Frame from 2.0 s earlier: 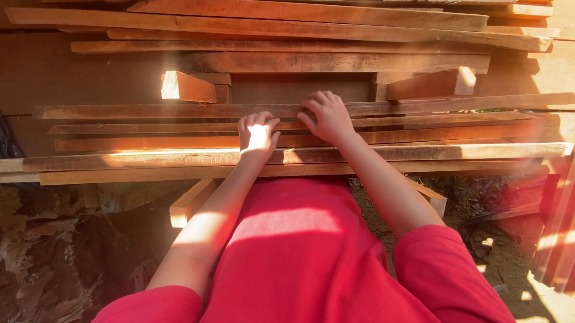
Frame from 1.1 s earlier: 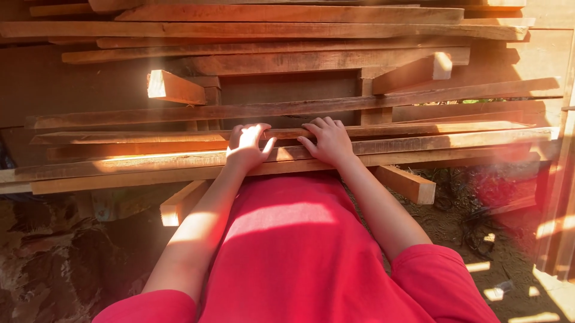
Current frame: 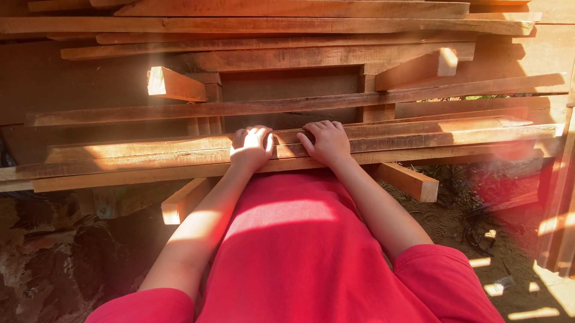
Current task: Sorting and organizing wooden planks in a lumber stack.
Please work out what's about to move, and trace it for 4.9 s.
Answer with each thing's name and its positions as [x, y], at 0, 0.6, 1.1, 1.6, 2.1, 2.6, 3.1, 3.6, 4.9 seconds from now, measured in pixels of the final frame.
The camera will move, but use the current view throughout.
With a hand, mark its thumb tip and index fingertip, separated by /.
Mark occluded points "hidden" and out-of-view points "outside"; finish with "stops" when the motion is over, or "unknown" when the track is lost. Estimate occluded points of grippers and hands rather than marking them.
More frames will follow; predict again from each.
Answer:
long wooden plank with a light face: [295, 105] [294, 106] [290, 119] [285, 133] [286, 136] [286, 138] [285, 140] [283, 139] [282, 136]
left hand: [273, 138]/[270, 133] [271, 139]/[270, 135] [266, 124]/[255, 109] [273, 126]/[266, 128] [268, 135]/[265, 132] [274, 146]/[263, 131] [279, 165]/[262, 129] [264, 174]/[261, 130] [259, 167]/[240, 177]
right hand: [300, 135]/[305, 128] [305, 107]/[314, 93] [300, 113]/[311, 113] [294, 130]/[305, 127] [296, 132]/[301, 127] [294, 141]/[302, 129] [291, 153]/[305, 128] [305, 173]/[300, 127] [307, 171]/[300, 125]

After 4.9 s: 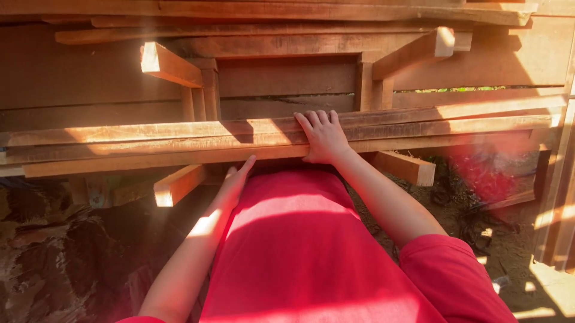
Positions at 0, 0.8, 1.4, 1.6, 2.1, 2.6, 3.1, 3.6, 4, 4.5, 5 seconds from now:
long wooden plank with a light face: [280, 125] [281, 127] [292, 128] [296, 130] [334, 135] [362, 127] [357, 129] [359, 127] [384, 122] [409, 120] [419, 119]
left hand: [256, 155]/[237, 167] [245, 138]/[251, 142] [285, 167]/[291, 117] [287, 168]/[292, 120] [335, 161]/[321, 123] [338, 160]/[331, 118] [340, 162]/[332, 118] [339, 161]/[335, 118] [409, 116]/[387, 100] [499, 133]/[477, 108] [500, 135]/[476, 109]
right hand: [305, 161]/[299, 113] [304, 164]/[297, 116] [306, 165]/[299, 118] [308, 168]/[302, 121] [390, 130]/[395, 106] [404, 154]/[410, 115] [403, 156]/[410, 120] [406, 153]/[413, 117] [443, 124]/[441, 102] [520, 108]/[513, 105] [518, 109]/[509, 108]

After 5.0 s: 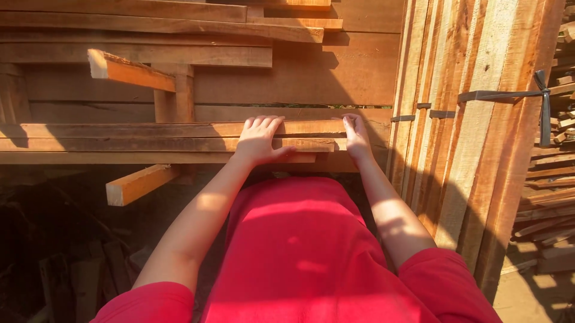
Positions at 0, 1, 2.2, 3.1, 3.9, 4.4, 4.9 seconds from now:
left hand: [294, 150]/[282, 119] [298, 152]/[297, 135] [275, 131]/[268, 121] [296, 151]/[293, 135] [297, 152]/[293, 134] [302, 143]/[294, 119] [296, 129]/[285, 119]
right hand: [344, 119]/[342, 117] [341, 116]/[338, 112] [350, 133]/[346, 130] [350, 139]/[348, 129] [343, 141]/[341, 132] [347, 125]/[343, 121] [339, 121]/[335, 124]

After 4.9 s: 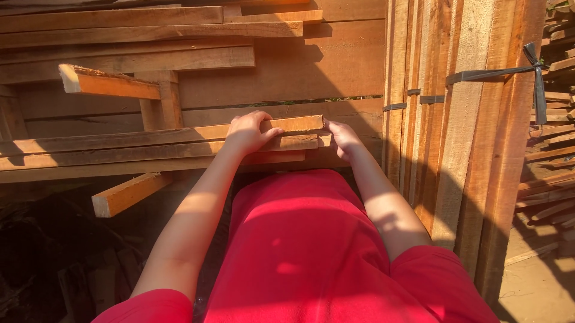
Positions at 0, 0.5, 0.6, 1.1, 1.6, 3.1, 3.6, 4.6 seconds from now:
long wooden plank with a light face: [164, 136] [167, 130] [169, 128] [168, 125] [171, 127] [158, 141] [164, 141] [177, 136]
left hand: [280, 130]/[270, 121] [285, 122]/[275, 121] [286, 128]/[275, 120] [292, 135]/[280, 117] [290, 134]/[279, 118] [201, 134]/[195, 131] [211, 139]/[195, 128] [230, 156]/[203, 125]
right hand: [329, 118]/[326, 122] [320, 127]/[318, 124] [316, 131]/[316, 123] [334, 127]/[323, 120] [334, 106]/[328, 108] [320, 128]/[324, 115] [342, 136]/[335, 129] [315, 161]/[319, 147]

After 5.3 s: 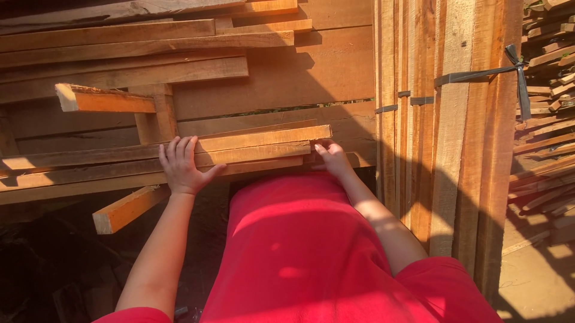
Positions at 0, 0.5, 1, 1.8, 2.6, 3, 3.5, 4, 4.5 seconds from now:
right hand: [318, 146]/[317, 144] [322, 110]/[316, 117] [306, 124]/[312, 121] [306, 121]/[315, 118] [310, 157]/[310, 166] [308, 160]/[307, 164] [298, 162]/[298, 157] [306, 151]/[320, 138] [295, 149]/[308, 143]

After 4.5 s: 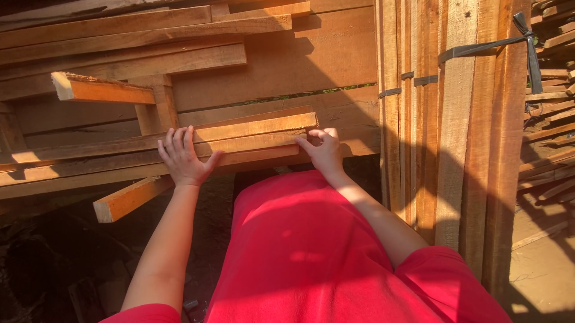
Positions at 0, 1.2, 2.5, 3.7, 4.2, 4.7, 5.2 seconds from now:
left hand: [225, 151]/[192, 127] [217, 142]/[192, 132] [213, 144]/[190, 133] [209, 139]/[200, 135] stops
right hand: [296, 140]/[309, 134] [295, 145]/[295, 131] [340, 104]/[325, 103] [324, 109]/[306, 119] [320, 110]/[319, 125] [320, 109]/[319, 122] [322, 143]/[312, 156]

